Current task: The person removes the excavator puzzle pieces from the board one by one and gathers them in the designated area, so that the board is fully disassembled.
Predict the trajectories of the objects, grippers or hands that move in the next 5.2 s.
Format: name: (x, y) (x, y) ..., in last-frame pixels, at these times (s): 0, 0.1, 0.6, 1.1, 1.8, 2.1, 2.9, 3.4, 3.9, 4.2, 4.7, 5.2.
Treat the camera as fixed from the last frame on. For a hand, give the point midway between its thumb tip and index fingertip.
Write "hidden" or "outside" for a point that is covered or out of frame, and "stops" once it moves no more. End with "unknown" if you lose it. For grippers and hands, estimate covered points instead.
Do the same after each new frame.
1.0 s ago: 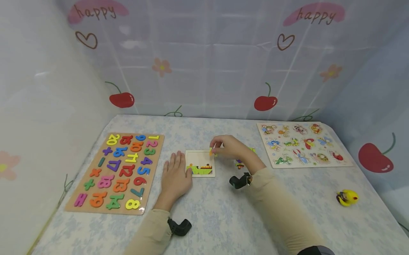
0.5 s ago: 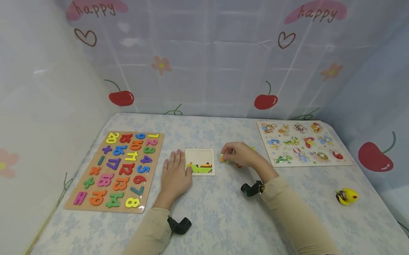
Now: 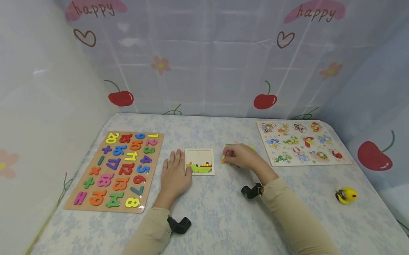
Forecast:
green puzzle piece with red stripe: (207, 168) (207, 168) (207, 168) (207, 168) (206, 167) (216, 165) (256, 175) stops
right hand: (226, 159) (226, 159) (221, 159) (210, 167) (209, 167) (217, 165) (257, 173) (257, 171) (243, 167) (227, 165) (204, 165) (199, 168)

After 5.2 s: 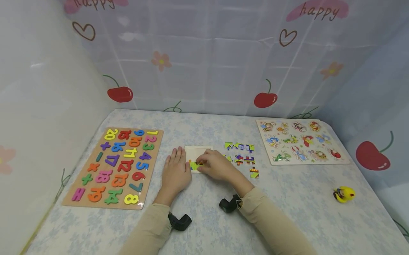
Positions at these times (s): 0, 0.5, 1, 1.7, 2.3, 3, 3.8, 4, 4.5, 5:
green puzzle piece with dark spot: (197, 166) (198, 164) (227, 164) (241, 171) (239, 169) (240, 172) stops
green puzzle piece with blue corner: (192, 165) (192, 165) (192, 165) (192, 165) (192, 165) (192, 165) (192, 165) (189, 166) (189, 164) (206, 157)
right hand: (198, 166) (200, 164) (225, 165) (240, 171) (239, 169) (224, 159) (195, 160) (191, 162) (191, 162) (206, 155)

